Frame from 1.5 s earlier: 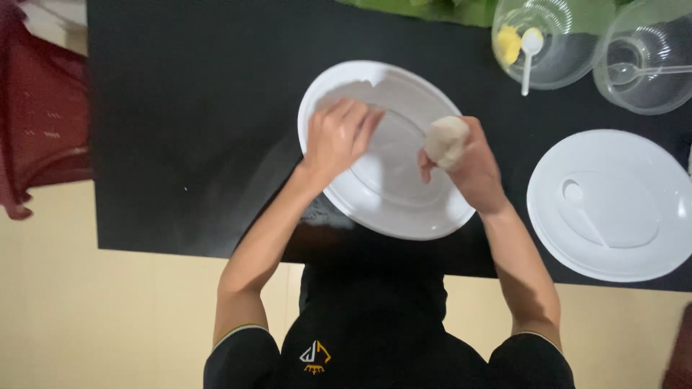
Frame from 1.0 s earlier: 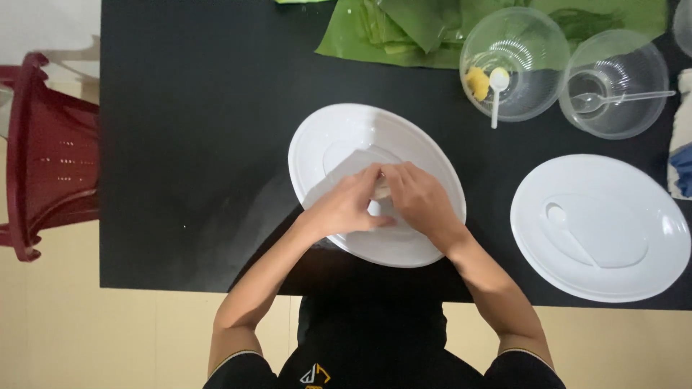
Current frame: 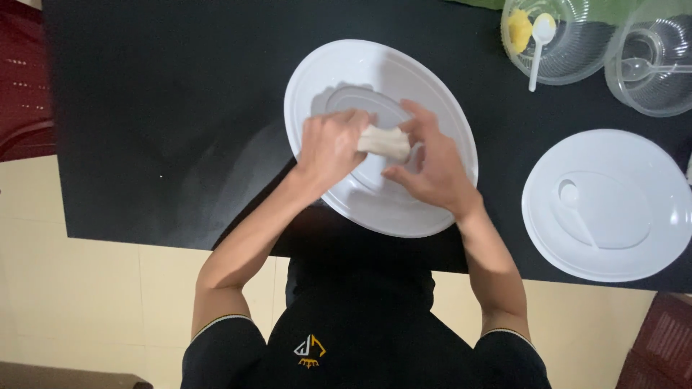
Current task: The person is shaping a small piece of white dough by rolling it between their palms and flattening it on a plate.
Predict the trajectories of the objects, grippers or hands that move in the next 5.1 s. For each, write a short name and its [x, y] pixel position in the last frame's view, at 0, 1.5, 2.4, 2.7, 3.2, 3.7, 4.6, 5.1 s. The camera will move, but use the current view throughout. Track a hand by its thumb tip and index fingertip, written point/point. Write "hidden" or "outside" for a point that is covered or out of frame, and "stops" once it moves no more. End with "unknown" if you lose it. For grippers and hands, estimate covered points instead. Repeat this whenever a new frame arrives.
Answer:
white dough piece: [383, 143] [383, 119] [420, 145] [407, 137] [395, 142] [407, 143] [396, 144] [407, 132]
left hand: [367, 134]/[362, 132] [409, 135]/[414, 132] [418, 157]/[419, 179] [416, 140]/[420, 161] [417, 150]/[418, 154] [411, 171]/[415, 168] [405, 143]/[400, 150] [390, 131]/[422, 105]
right hand: [382, 171]/[407, 105] [447, 163]/[456, 79] [406, 130]/[398, 121] [487, 144]/[403, 99] [443, 157]/[418, 87] [394, 137]/[392, 131] [393, 166]/[390, 114] [403, 127]/[414, 103]

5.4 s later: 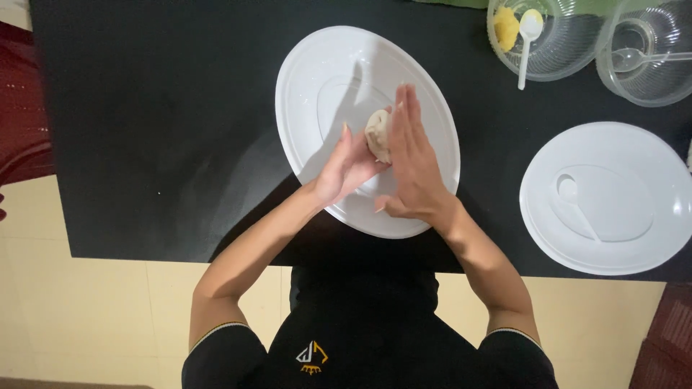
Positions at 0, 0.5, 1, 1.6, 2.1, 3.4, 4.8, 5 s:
white dough piece: [378, 135] [379, 151] [392, 153] [383, 151] [385, 166] [383, 140] [390, 138] [384, 137]
left hand: [340, 124]/[395, 113] [402, 168]/[412, 144] [405, 188]/[410, 158] [403, 157]/[408, 148] [400, 173]/[401, 177] [400, 146]/[406, 118] [308, 112]/[402, 100] [324, 119]/[405, 113]
right hand: [376, 215]/[392, 106] [421, 165]/[401, 97] [386, 140]/[387, 131] [456, 161]/[395, 105] [378, 159]/[373, 141] [424, 123]/[397, 101] [363, 160]/[384, 113] [374, 157]/[381, 136]

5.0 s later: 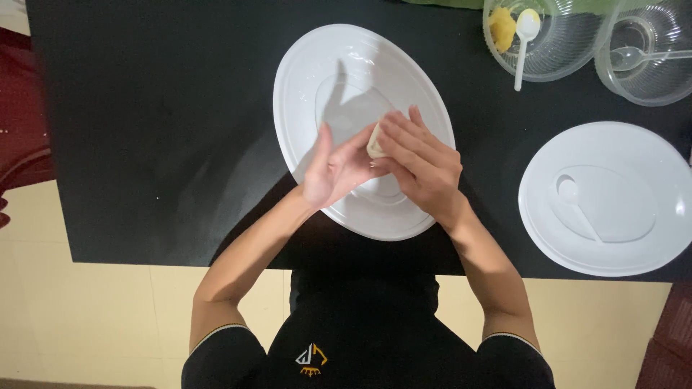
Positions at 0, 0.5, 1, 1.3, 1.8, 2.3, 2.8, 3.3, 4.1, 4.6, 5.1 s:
white dough piece: [377, 142] [382, 155] [420, 169] [444, 178] [395, 164] [352, 166] [355, 149] [361, 137] [362, 154] stops
left hand: [316, 124]/[399, 117] [397, 150]/[403, 149] [332, 127]/[427, 161] [350, 117]/[416, 125] [356, 127]/[401, 117] [351, 118]/[376, 139] [317, 111]/[361, 110] [350, 113]/[366, 102] [346, 127]/[379, 116] [344, 124]/[381, 117] [362, 138]/[390, 147]
right hand: [367, 161]/[374, 140] [467, 185]/[413, 102] [368, 199]/[377, 181] [452, 128]/[444, 176] [447, 187]/[384, 151] [412, 196]/[397, 141] [407, 148]/[425, 126] [388, 154]/[409, 154] [379, 153]/[406, 154] [373, 149]/[392, 161] [368, 158]/[393, 174]

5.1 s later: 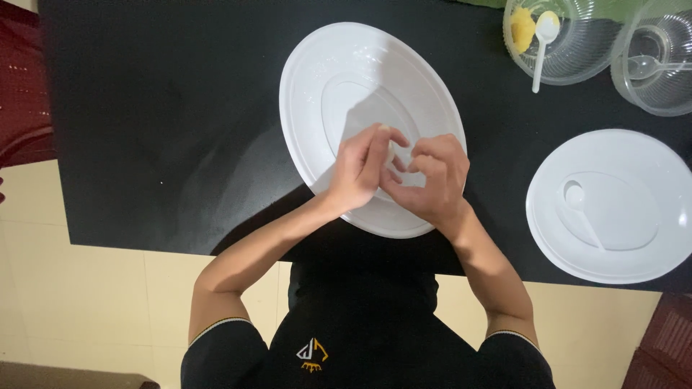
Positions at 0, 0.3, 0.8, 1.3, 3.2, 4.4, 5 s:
white dough piece: [378, 150] [377, 151] [382, 157] [387, 162] hidden [444, 133] [510, 78]
left hand: [382, 131]/[410, 143] [364, 116]/[404, 132] [395, 141]/[395, 143] [388, 119]/[398, 165] [369, 117]/[325, 150] [409, 40]/[521, 55] outside
right hand: [386, 153]/[412, 170] [399, 176]/[428, 159] [446, 144]/[426, 125] [603, 130]/[569, 156] [318, 143]/[335, 122] outside outside

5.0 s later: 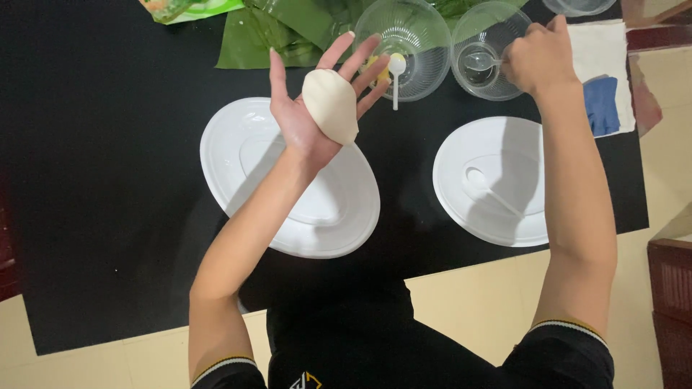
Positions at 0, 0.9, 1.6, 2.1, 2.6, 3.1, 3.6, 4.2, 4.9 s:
white dough piece: [330, 106] [476, 12] [507, 32] [507, 39] [510, 41] [496, 31] [352, 66] [294, 119] [228, 180]
clear plastic spoon: [502, 63] [565, 33] [562, 18] [573, 15] [576, 24] [577, 18] [528, 50] [464, 91] [464, 91]
left hand: [274, 51]/[352, 33] outside outside outside outside outside [320, 17]/outside [197, 152]/[243, 107] [184, 162]/[235, 113]
right hand: [509, 60]/[514, 62] [571, 35]/[575, 28] outside/[580, 12] outside/[605, 18] outside/[617, 38] [581, 14]/[573, 24] [489, 59]/[522, 52] [208, 221]/[175, 167] [207, 195]/[171, 133]

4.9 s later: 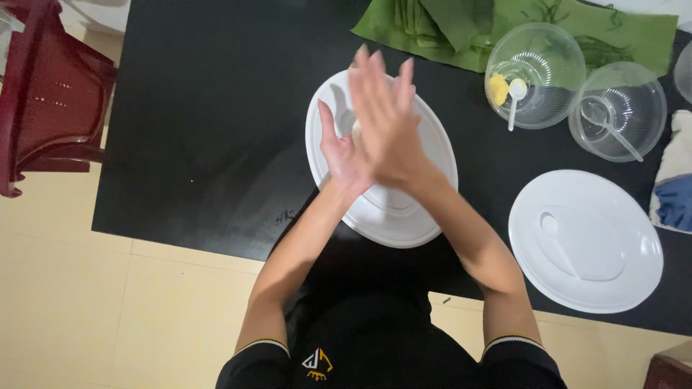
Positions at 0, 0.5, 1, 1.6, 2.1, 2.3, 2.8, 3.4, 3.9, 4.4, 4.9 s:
white dough piece: [357, 132] [375, 154] [415, 141] [379, 150] hidden hidden hidden [378, 149] [381, 149] hidden hidden
left hand: [321, 100]/[378, 74] [314, 105]/[394, 86] [397, 151]/[385, 77] [345, 107]/[326, 83] [337, 107]/[399, 75] [346, 157]/[382, 95] [345, 129]/[388, 94] [326, 101]/[395, 77] [384, 81]/[381, 135] [334, 92]/[418, 95] [350, 123]/[420, 122]
right hand: [343, 137]/[344, 68] [395, 95]/[409, 25] [476, 133]/[443, 75] [415, 118]/[418, 72] [393, 140]/[391, 57] [379, 148]/[374, 64] [393, 107]/[395, 31] [510, 88]/[519, 24] [513, 158]/[489, 82] [388, 204]/[377, 124] [477, 128]/[423, 156]

